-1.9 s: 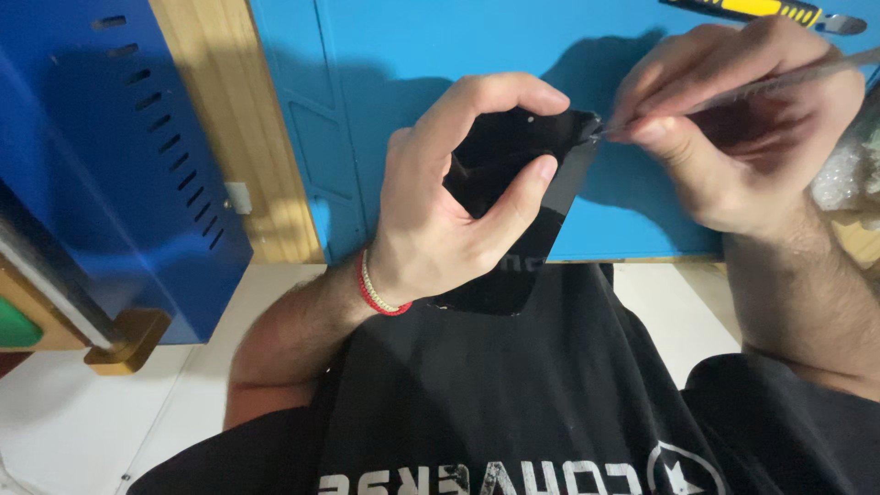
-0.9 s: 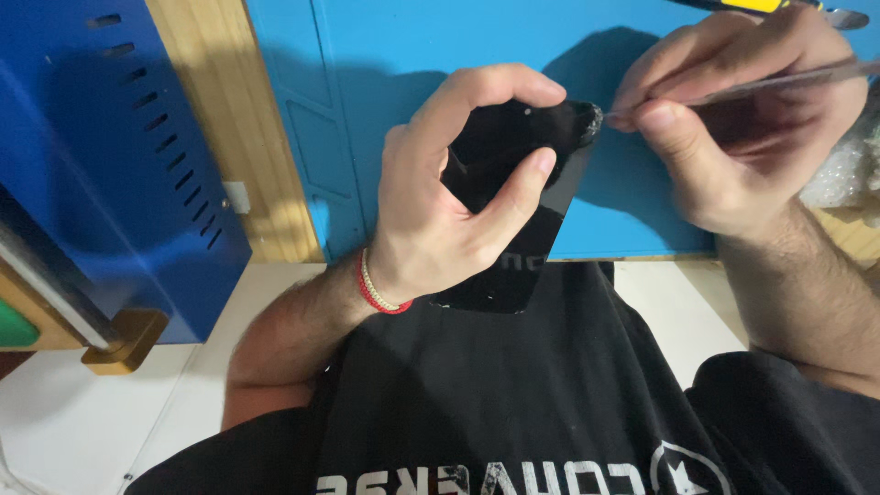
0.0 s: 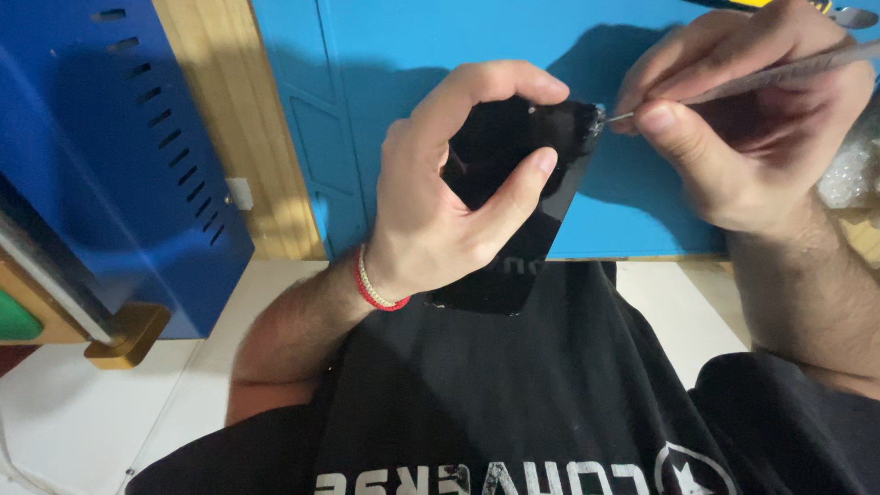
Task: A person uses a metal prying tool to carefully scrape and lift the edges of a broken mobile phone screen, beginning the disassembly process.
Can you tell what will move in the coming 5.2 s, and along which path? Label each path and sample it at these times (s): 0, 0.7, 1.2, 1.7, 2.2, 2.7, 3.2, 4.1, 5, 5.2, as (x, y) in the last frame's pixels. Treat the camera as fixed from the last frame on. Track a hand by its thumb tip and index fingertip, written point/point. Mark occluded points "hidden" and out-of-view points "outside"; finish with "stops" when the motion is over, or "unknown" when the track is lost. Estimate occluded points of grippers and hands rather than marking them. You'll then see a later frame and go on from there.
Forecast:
silver metal scalpel: (756, 81) (756, 78) (769, 71) (754, 77) (752, 83) (750, 83) (747, 79) (719, 71) (736, 81) (724, 82)
left hand: (548, 147)/(550, 97) (548, 152)/(545, 102) (547, 153)/(547, 101) (547, 151)/(548, 103) (545, 154)/(546, 103) (548, 152)/(548, 102) (549, 153)/(550, 104) (551, 165)/(554, 108) (555, 167)/(552, 99) (560, 172)/(560, 105)
right hand: (643, 104)/(672, 92) (647, 105)/(673, 95) (667, 99)/(686, 86) (648, 104)/(678, 92) (643, 107)/(662, 102) (643, 109)/(674, 100) (638, 111)/(665, 102) (650, 125)/(664, 104) (645, 139)/(659, 122) (651, 141)/(658, 127)

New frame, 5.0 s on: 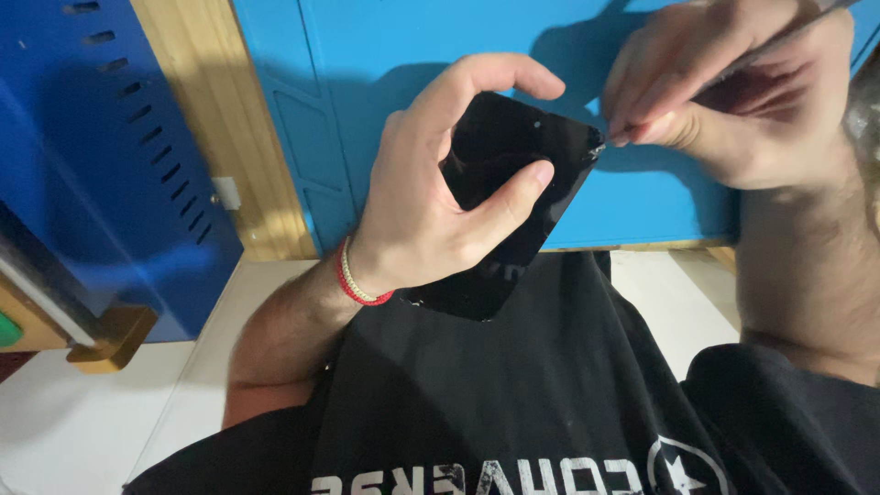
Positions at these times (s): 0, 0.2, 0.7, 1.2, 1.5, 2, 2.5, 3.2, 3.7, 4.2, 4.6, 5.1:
silver metal scalpel: (726, 71) (714, 72) (713, 74) (722, 81) (729, 73) (737, 78) (746, 79) (732, 76) (745, 80) (743, 78) (741, 76) (728, 72)
left hand: (544, 161)/(541, 91) (549, 166)/(549, 97) (548, 172)/(552, 94) (552, 173)/(551, 83) (546, 172)/(546, 78) (548, 167)/(545, 73) (548, 171)/(551, 75) (546, 173)/(552, 77) (545, 172)/(549, 73) stops
right hand: (636, 131)/(649, 114) (642, 133)/(649, 120) (652, 134)/(646, 127) (658, 148)/(646, 145) (654, 136)/(655, 129) (648, 136)/(651, 127) (656, 141)/(656, 131) (655, 141)/(656, 135) (655, 140)/(656, 131) (657, 141)/(658, 129) (655, 138)/(657, 128) (649, 141)/(649, 135)

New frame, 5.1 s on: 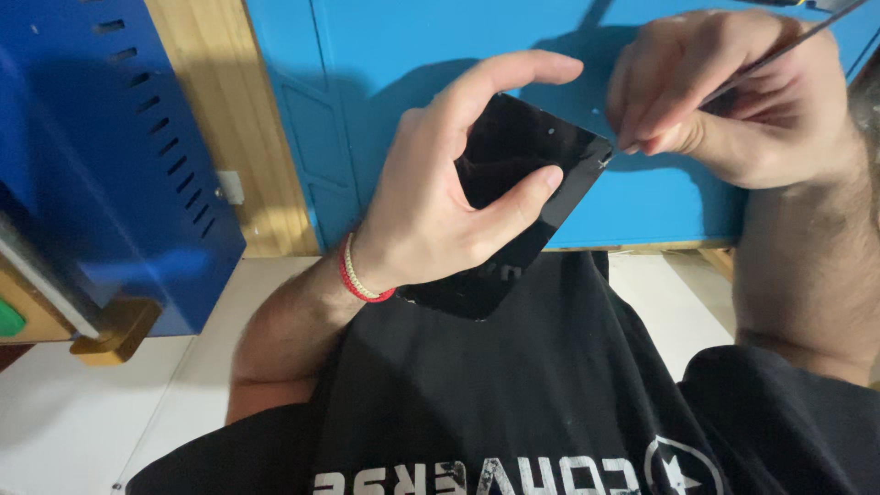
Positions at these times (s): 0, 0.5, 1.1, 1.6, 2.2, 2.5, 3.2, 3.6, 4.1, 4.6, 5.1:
silver metal scalpel: (740, 76) (737, 72) (727, 78) (731, 81) (725, 76) (736, 70) (747, 81) (724, 55) (768, 73) (759, 78) (754, 74)
left hand: (554, 169)/(560, 73) (552, 167)/(559, 74) (558, 167)/(559, 73) (556, 169)/(564, 74) (560, 165)/(561, 73) (555, 151)/(551, 62) (540, 137)/(513, 50) (545, 143)/(515, 58) (548, 145)/(538, 66) (541, 137)/(521, 99) (542, 143)/(531, 102)
right hand: (660, 142)/(659, 137) (649, 138)/(657, 123) (655, 138)/(660, 128) (658, 143)/(662, 130) (663, 130)/(671, 113) (647, 119)/(663, 100) (642, 106)/(681, 86) (642, 103)/(663, 84) (671, 97)/(702, 73) (651, 109)/(681, 86) (634, 114)/(666, 95)

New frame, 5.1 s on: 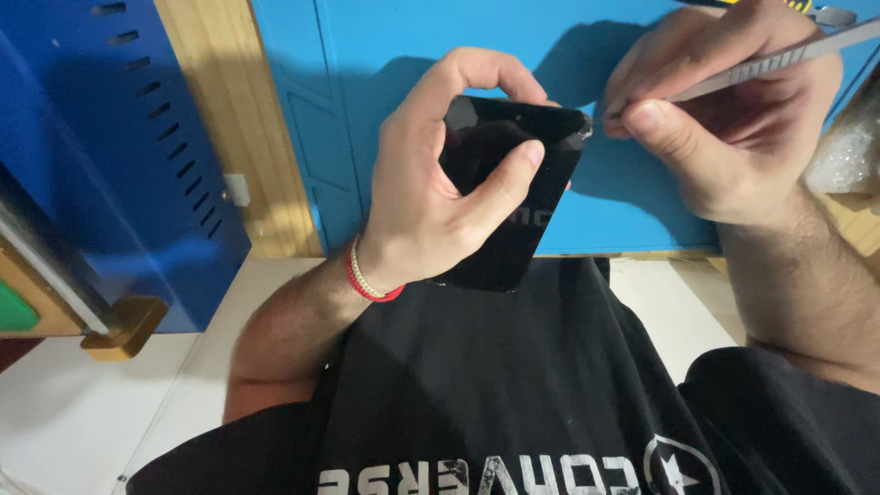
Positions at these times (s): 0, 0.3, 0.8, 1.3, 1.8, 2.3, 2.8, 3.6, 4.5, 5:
silver metal scalpel: (743, 71) (736, 71) (735, 71) (739, 81) (727, 76) (730, 76) (724, 75) (732, 65) stops
left hand: (538, 140)/(527, 100) (538, 142)/(531, 95) (537, 144)/(534, 86) (536, 144)/(537, 80) (538, 147)/(540, 78) (537, 150)/(539, 78) (534, 151)/(538, 75) (536, 138)/(532, 65) (534, 137)/(533, 60) (535, 135)/(528, 58)
right hand: (627, 112)/(658, 93) (626, 117)/(648, 96) (628, 126)/(651, 100) (627, 126)/(653, 104) (645, 133)/(664, 109) (631, 130)/(648, 108) (634, 129)/(653, 106) (630, 107)/(652, 87) (629, 109)/(647, 93) (632, 105)/(655, 90)

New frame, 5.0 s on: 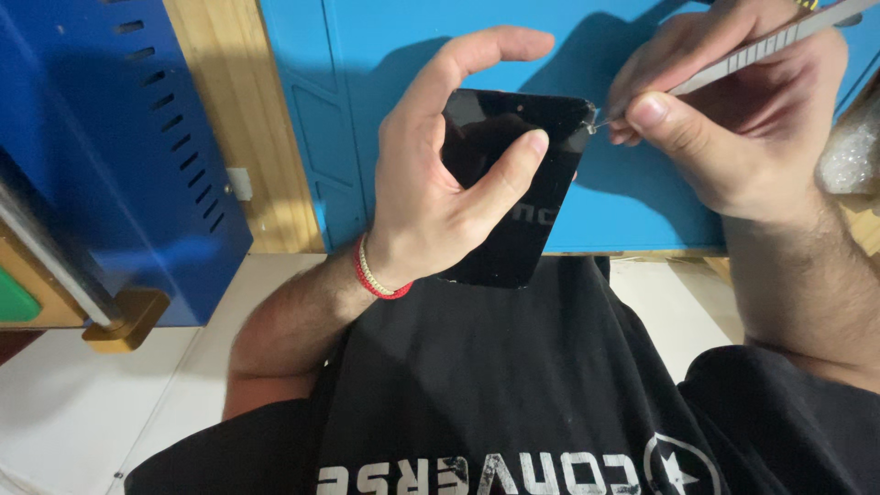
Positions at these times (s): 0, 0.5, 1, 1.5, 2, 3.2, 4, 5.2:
black smartphone with cracked screen: (507, 186) (508, 185) (507, 186) (505, 193) (504, 200) (501, 196) (506, 193) (486, 194)
silver metal scalpel: (732, 62) (740, 56) (751, 54) (726, 68) (720, 69) (725, 69) (746, 52) (714, 87)
left hand: (539, 129)/(534, 52) (540, 129)/(534, 51) (538, 128)/(530, 48) (543, 141)/(543, 53) (546, 153)/(557, 65) (542, 145)/(549, 60) (544, 149)/(557, 64) (527, 139)/(520, 50)
right hand: (637, 101)/(660, 86) (646, 100)/(667, 82) (637, 97)/(657, 80) (631, 118)/(646, 100) (642, 127)/(654, 108) (634, 127)/(650, 106) (655, 106)/(671, 85) (604, 105)/(618, 99)

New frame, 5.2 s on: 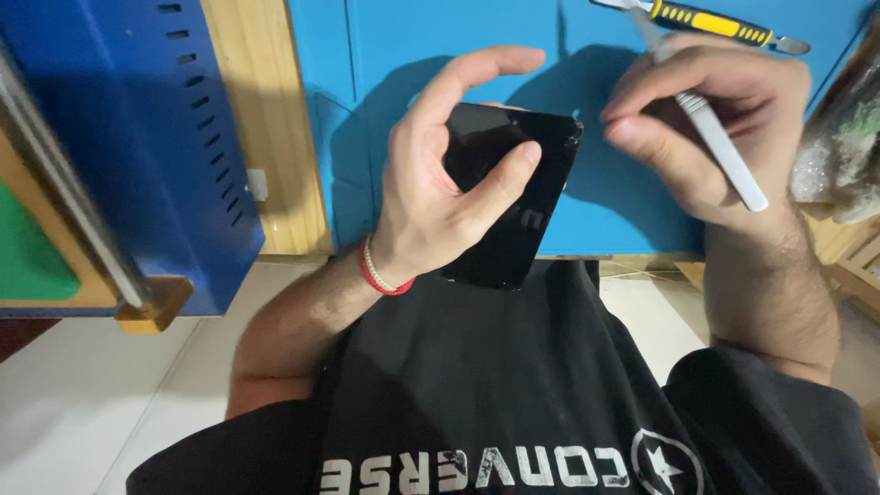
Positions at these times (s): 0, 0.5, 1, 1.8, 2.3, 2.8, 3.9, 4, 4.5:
black smartphone with cracked screen: (499, 193) (486, 198) (471, 208) (510, 180) stops
silver metal scalpel: (696, 107) (748, 46) outside (741, 83) (724, 100) (724, 93) (723, 121) (723, 122) (726, 129)
left hand: (537, 144)/(533, 68) (527, 166)/(540, 93) (513, 169)/(521, 98) (538, 129)/(531, 99) stops

